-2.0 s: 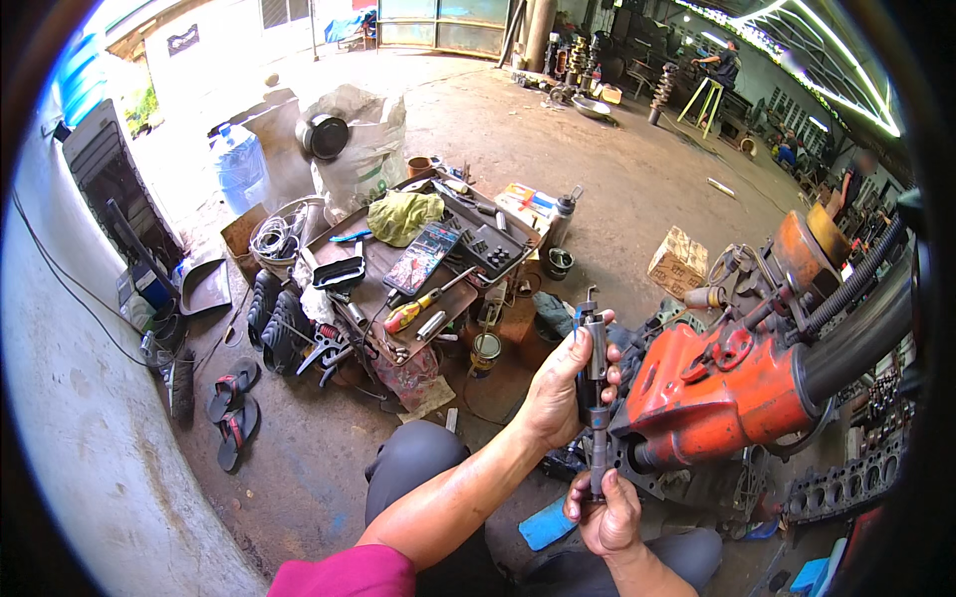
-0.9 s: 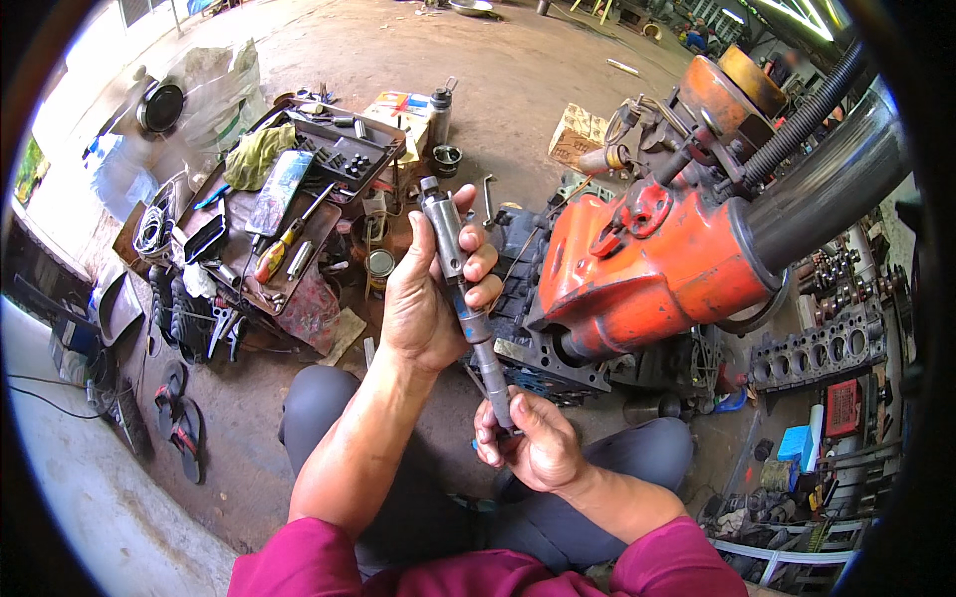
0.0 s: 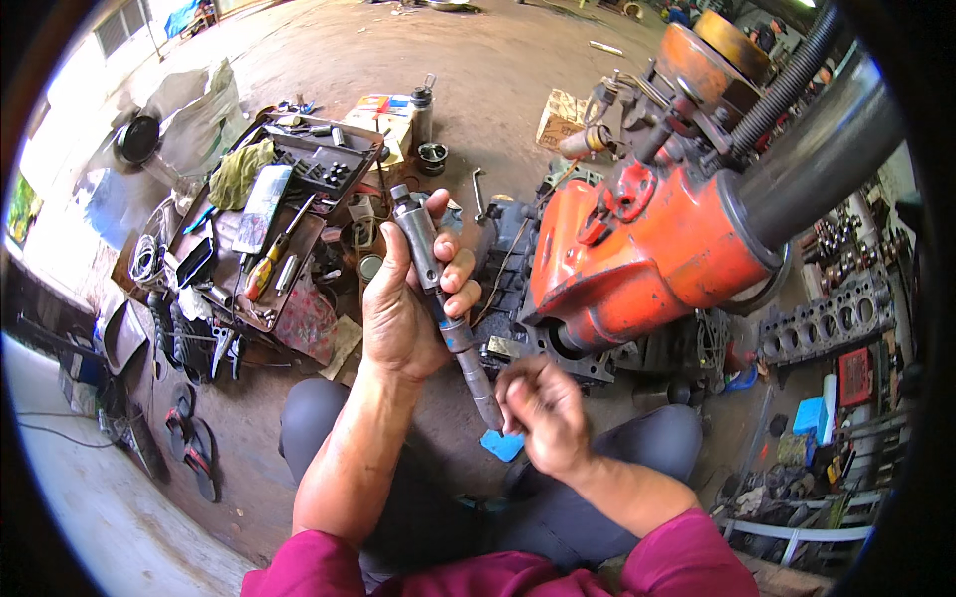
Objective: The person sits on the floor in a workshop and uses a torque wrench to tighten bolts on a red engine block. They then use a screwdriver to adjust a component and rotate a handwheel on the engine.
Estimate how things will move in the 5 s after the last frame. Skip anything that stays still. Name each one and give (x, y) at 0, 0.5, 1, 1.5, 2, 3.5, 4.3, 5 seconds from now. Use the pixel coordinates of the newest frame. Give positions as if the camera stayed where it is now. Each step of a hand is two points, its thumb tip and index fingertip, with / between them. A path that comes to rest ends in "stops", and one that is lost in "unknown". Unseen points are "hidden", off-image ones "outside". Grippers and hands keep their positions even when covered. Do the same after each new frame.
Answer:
steel cylindrical cutter holder: (418, 242) (488, 295) (526, 309) (500, 285) (515, 277) (533, 295) (426, 254) (414, 253)
blue and gray micrometer gauge: (456, 334) (476, 343) (499, 308) (484, 299) (496, 288) (502, 296) (464, 339) (452, 342)
thin metal hex key: (494, 397) (524, 352) (536, 361) (550, 308) (568, 298) (585, 298) (543, 334) (504, 365)
left hand: (369, 224)/(439, 192) (489, 296)/(498, 244) (531, 332)/(528, 270) (499, 281)/(492, 260) (516, 282)/(507, 261) (523, 287)/(523, 260) (376, 230)/(439, 200) (359, 229)/(433, 196)
right hand: (510, 387)/(503, 375) (537, 360)/(512, 351) (537, 364)/(524, 357) (511, 343)/(513, 337) (527, 328)/(535, 320) (559, 330)/(558, 332) (486, 406)/(476, 408) (473, 434)/(478, 418)

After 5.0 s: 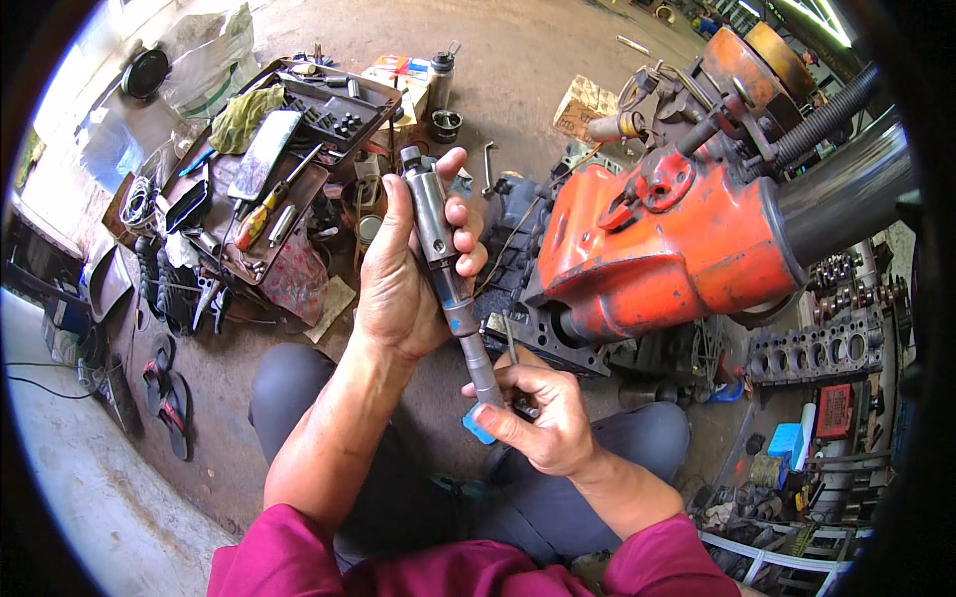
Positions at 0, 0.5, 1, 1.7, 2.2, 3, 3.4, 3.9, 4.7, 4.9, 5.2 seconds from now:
steel cylindrical cutter holder: (429, 212) (427, 214) (433, 213) (434, 213) (467, 241) (536, 277) (544, 280) (549, 285) (432, 206) (419, 208) (420, 210)
blue and gray micrometer gauge: (460, 315) (461, 319) (461, 319) (462, 319) (488, 334) (509, 282) (514, 287) (520, 288) (469, 297) (455, 305) (454, 314)
thin metal hex key: (511, 346) (531, 338) (516, 346) (513, 345) (550, 285) (566, 280) (566, 279) (566, 287) hidden hidden hidden
left hand: (372, 177)/(457, 154) (371, 177)/(458, 152) (376, 177)/(462, 159) (374, 177)/(462, 159) (420, 199)/(483, 185) (538, 285)/(513, 233) (546, 288)/(520, 238) (549, 292)/(527, 247) (378, 171)/(438, 149) (361, 173)/(441, 152) (362, 175)/(446, 154)
right hand: (470, 418)/(476, 400) (487, 403)/(500, 390) (485, 408)/(485, 404) (483, 410)/(481, 404) (561, 314)/(547, 296) (518, 326)/(533, 318) (520, 329)/(538, 324) (525, 337)/(540, 324) (503, 374)/(503, 381) (508, 378)/(480, 398) (502, 389)/(473, 409)

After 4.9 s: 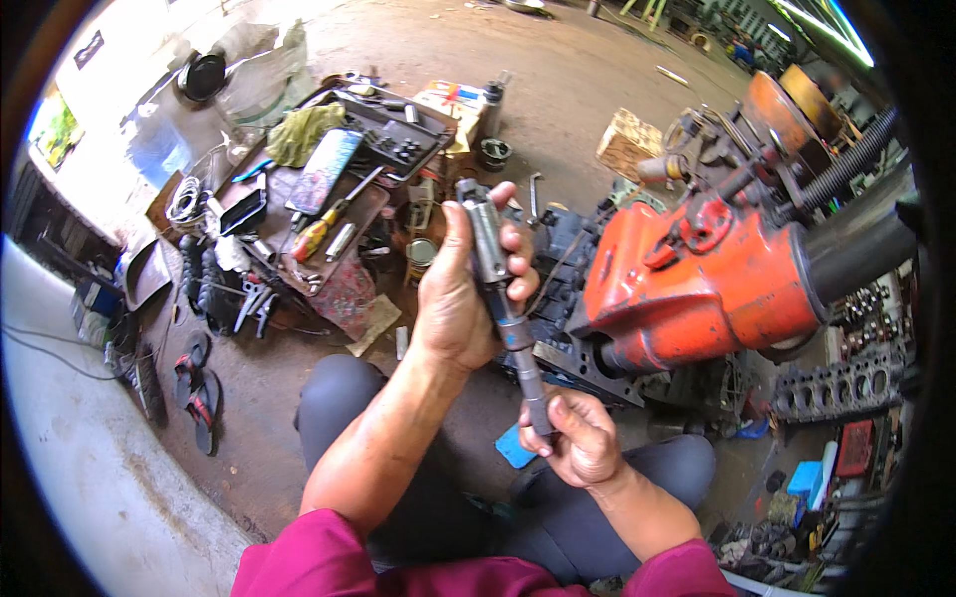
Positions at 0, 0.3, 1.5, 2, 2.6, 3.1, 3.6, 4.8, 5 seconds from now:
steel cylindrical cutter holder: (485, 239) (487, 241) (614, 328) (614, 327) (612, 329) (604, 313) (561, 298) (556, 284) (569, 288)
blue and gray micrometer gauge: (514, 331) (513, 339) (591, 327) (591, 326) (590, 328) (578, 319) (552, 358) (563, 368) (568, 369)
left hand: (435, 203)/(506, 188) (436, 204)/(512, 190) (620, 340)/(598, 279) (621, 341)/(600, 282) (621, 342)/(599, 280) (607, 321)/(590, 266) (550, 270)/(579, 241) (524, 243)/(566, 232) (556, 260)/(577, 240)
right hand: (556, 402)/(527, 419) (549, 411)/(520, 429) (583, 363)/(597, 352) (586, 362)/(596, 357) (586, 365)/(594, 353) (592, 362)/(599, 350) (594, 379)/(581, 360) (578, 384)/(556, 379) (586, 378)/(561, 376)

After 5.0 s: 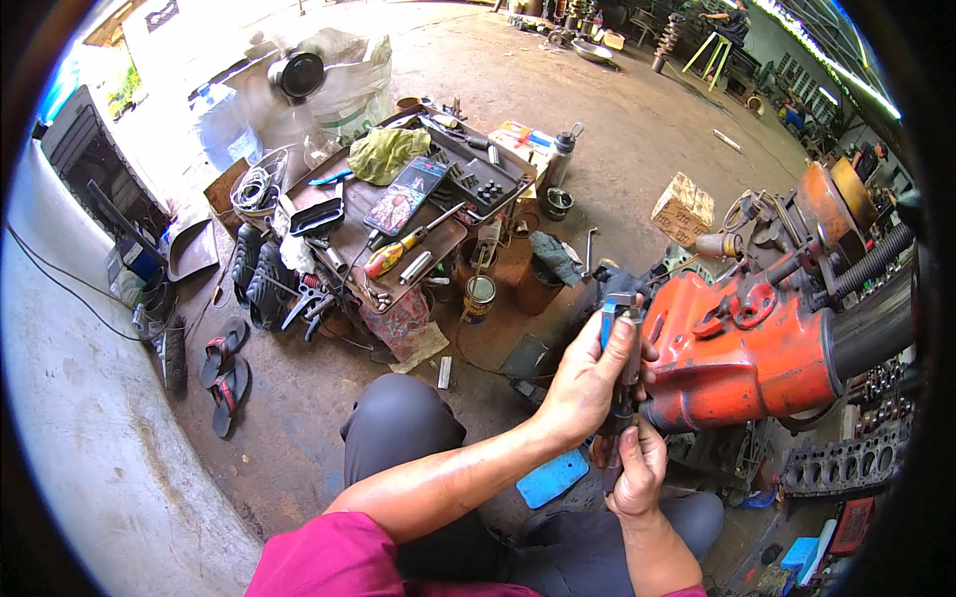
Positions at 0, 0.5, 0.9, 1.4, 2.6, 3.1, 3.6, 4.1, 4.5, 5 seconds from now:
steel cylindrical cutter holder: (632, 346) (594, 289) (586, 285) (586, 284) (582, 285) (579, 282) (567, 283) (588, 294) (670, 362) (672, 388)
blue and gray micrometer gauge: (618, 418) (600, 376) (595, 370) (593, 379) (590, 373) (590, 371) (581, 378) (587, 377) (641, 357) (647, 375)
left hand: (628, 322)/(642, 304) (568, 273)/(606, 252) (557, 266)/(598, 243) (550, 263)/(607, 249) (548, 262)/(603, 248) (541, 260)/(596, 243) (527, 258)/(598, 244) (567, 276)/(606, 253) (665, 388)/(673, 326) (657, 407)/(674, 345)
right hand: (631, 428)/(607, 424) (617, 444)/(589, 453) (602, 450)/(594, 449) (624, 445)/(580, 473) (612, 447)/(582, 459) (608, 450)/(587, 455) (611, 450)/(567, 473) (624, 426)/(617, 407) (658, 426)/(646, 414) (649, 429)/(641, 415)

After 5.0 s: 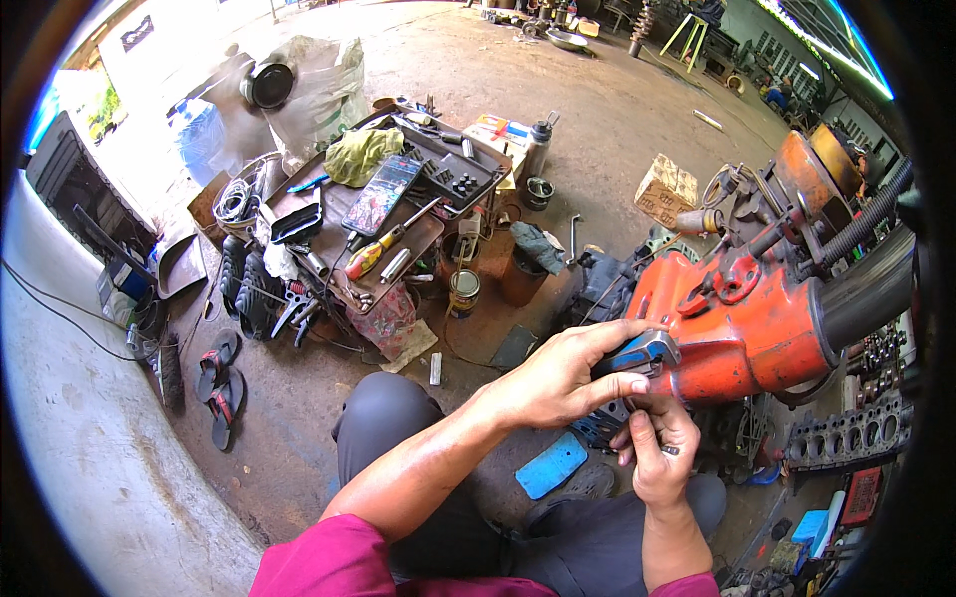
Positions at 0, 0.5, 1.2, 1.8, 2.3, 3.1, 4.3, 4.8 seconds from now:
steel cylindrical cutter holder: (657, 369) (654, 357) (658, 369) (643, 339) (639, 342) (680, 450) (565, 281) (564, 274)
blue and gray micrometer gauge: (630, 357) (629, 359) (634, 370) (618, 344) (615, 337) (652, 427) (578, 369) (581, 362)
left hand: (642, 389)/(657, 325) (653, 373)/(640, 319) (659, 390)/(646, 331) (642, 351)/(641, 308) (635, 354)/(646, 311) (655, 476)/(683, 396) (532, 255)/(575, 233) (530, 248)/(573, 230)
right hand: (638, 412)/(629, 398) (625, 396)/(634, 387) (624, 403)/(633, 393) (651, 406)/(649, 391) (637, 420)/(624, 398) (646, 455)/(641, 443) (592, 436)/(578, 437) (622, 417)/(574, 446)

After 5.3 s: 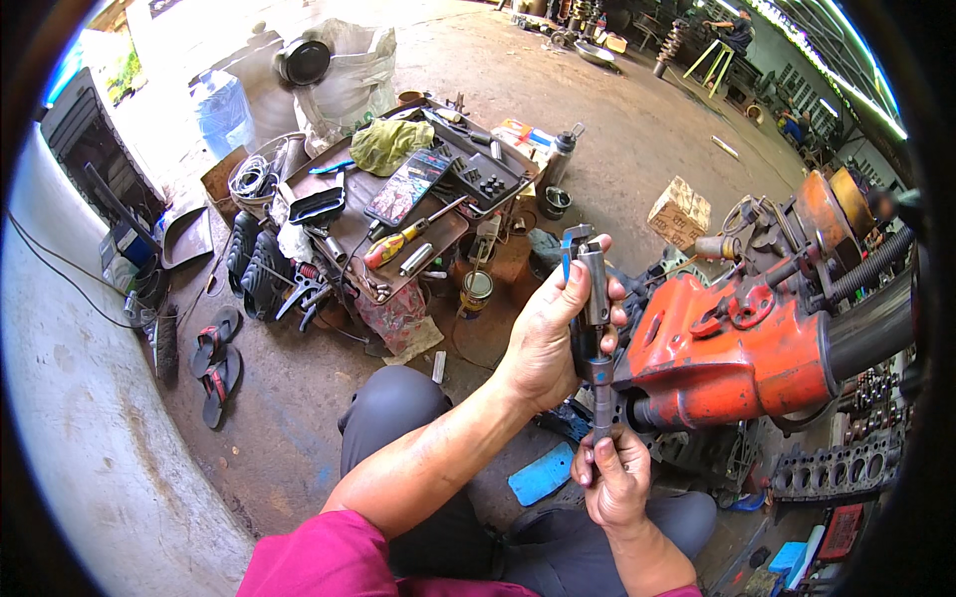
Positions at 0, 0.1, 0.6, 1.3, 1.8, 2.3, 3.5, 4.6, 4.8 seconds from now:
steel cylindrical cutter holder: (593, 285) (589, 282) (579, 283) (575, 282) (574, 280) (574, 279) (572, 288) (601, 307) (601, 302)
blue and gray micrometer gauge: (600, 370) (598, 371) (591, 376) (586, 381) (586, 379) (583, 379) (490, 164) (479, 160) (479, 160)
left hand: (568, 256)/(602, 241) (561, 254)/(598, 241) (539, 250)/(608, 242) (534, 250)/(611, 243) (533, 248)/(610, 242) (534, 248)/(609, 243) (616, 261)/(621, 222) (657, 296)/(674, 280) (661, 294)/(672, 283)
right hand: (606, 443)/(587, 444) (602, 445)/(585, 446) (616, 448)/(568, 476) (606, 456)/(559, 479) (606, 454)/(559, 478) unknown

